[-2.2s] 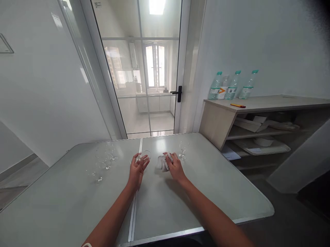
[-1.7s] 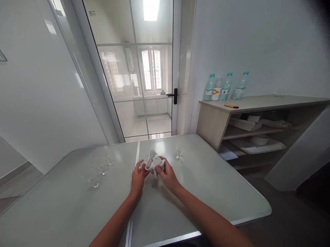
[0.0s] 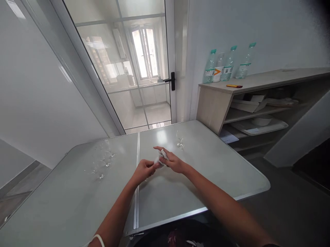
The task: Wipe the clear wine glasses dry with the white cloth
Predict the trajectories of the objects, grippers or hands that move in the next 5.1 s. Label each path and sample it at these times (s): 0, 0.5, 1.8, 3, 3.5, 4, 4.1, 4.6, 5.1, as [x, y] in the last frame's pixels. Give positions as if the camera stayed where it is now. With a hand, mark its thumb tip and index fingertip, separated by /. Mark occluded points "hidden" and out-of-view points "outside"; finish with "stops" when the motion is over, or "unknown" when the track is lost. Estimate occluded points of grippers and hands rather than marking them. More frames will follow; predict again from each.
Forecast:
white cloth: [161, 159] [160, 157] hidden [166, 149] [164, 159] [165, 169] [164, 166] [158, 165] [164, 160]
clear wine glass: [158, 162] [158, 159] [160, 156] [161, 158] [159, 161] [161, 170] [160, 168] [161, 167] [161, 162]
left hand: [158, 163]/[155, 172] [161, 166]/[156, 161] [158, 162]/[154, 157] [161, 165]/[159, 162] [160, 168]/[152, 172] [163, 176]/[158, 171] [163, 175]/[159, 167] [164, 171]/[159, 172] [161, 166]/[159, 165]
right hand: [160, 157]/[154, 148] [161, 149]/[157, 147] unknown

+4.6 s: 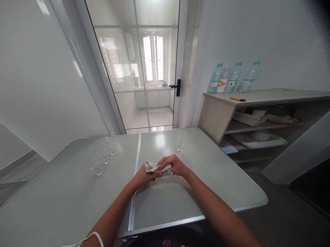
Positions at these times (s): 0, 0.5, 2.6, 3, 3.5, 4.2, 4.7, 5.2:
white cloth: [158, 169] [164, 164] [158, 158] [155, 164] [157, 171] [153, 168] [154, 171] [161, 171]
clear wine glass: [161, 171] [161, 166] [157, 166] [156, 160] [151, 161] stops
left hand: [163, 175]/[158, 176] [160, 169]/[158, 169] [158, 163]/[161, 170] [154, 166]/[151, 171] [150, 157]/[149, 152] [150, 159]/[146, 150] [151, 159]/[148, 151] [149, 160]/[148, 152]
right hand: [161, 172]/[159, 170] [166, 165]/[163, 166] [163, 154]/[159, 158] [154, 165]/[155, 160] [153, 168]/[154, 170] [156, 168]/[157, 168] [156, 168]/[155, 168] [157, 166]/[160, 168]

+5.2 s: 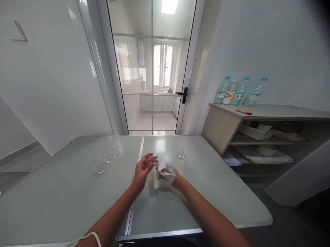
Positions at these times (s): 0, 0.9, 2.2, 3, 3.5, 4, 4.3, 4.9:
white cloth: [164, 175] [162, 163] [163, 173] [166, 164] [159, 170] [167, 162] [156, 180] [157, 180]
clear wine glass: [154, 164] [148, 164] [154, 167] [154, 166] [152, 164] [151, 161] [148, 159] [154, 161]
left hand: [153, 163]/[152, 154] [153, 167]/[145, 155] [157, 173]/[151, 158] [157, 172]/[152, 157] [153, 164]/[151, 154] [153, 163]/[146, 152] [153, 160]/[145, 152] [157, 163]/[151, 152]
right hand: [160, 170]/[162, 172] [163, 160]/[163, 166] [159, 169]/[160, 167] [163, 165]/[165, 162] [157, 172]/[157, 171] [165, 162]/[167, 166] [159, 183]/[151, 173] [159, 183]/[154, 175]

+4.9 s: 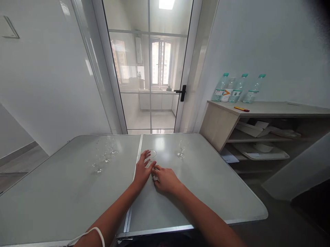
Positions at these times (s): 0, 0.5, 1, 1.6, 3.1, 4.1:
white cloth: [155, 178] [164, 170] [169, 170] [160, 171] [162, 163] [159, 165]
clear wine glass: [152, 159] [165, 150] [171, 148] stops
clear wine glass: [96, 165] [96, 165] [96, 165] hidden [155, 166] [155, 167]
left hand: [155, 161]/[149, 151] [152, 159]/[148, 153] [152, 159]/[149, 155] [96, 154]/[86, 152] [156, 171]/[156, 157] [154, 171]/[156, 158]
right hand: [158, 181]/[152, 173] [165, 170]/[164, 162] [170, 165]/[170, 156] [159, 166]/[154, 163] [170, 153]/[164, 154] [159, 166]/[157, 152]

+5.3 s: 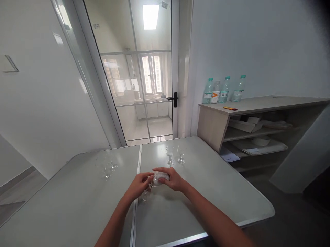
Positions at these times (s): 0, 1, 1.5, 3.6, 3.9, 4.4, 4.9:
white cloth: [161, 178] [163, 170] [161, 173] hidden [163, 173] [166, 178] [169, 167]
clear wine glass: [155, 180] [159, 174] [158, 175] [163, 181] [156, 171] [162, 181] [161, 172]
left hand: [154, 178]/[156, 178] [158, 180]/[157, 178] [158, 180]/[156, 181] [159, 185]/[156, 185] [155, 174]/[151, 181] [159, 184]/[156, 189] [159, 179]/[158, 185]
right hand: [159, 179]/[153, 170] [161, 170]/[158, 162] [163, 168]/[158, 167] unknown

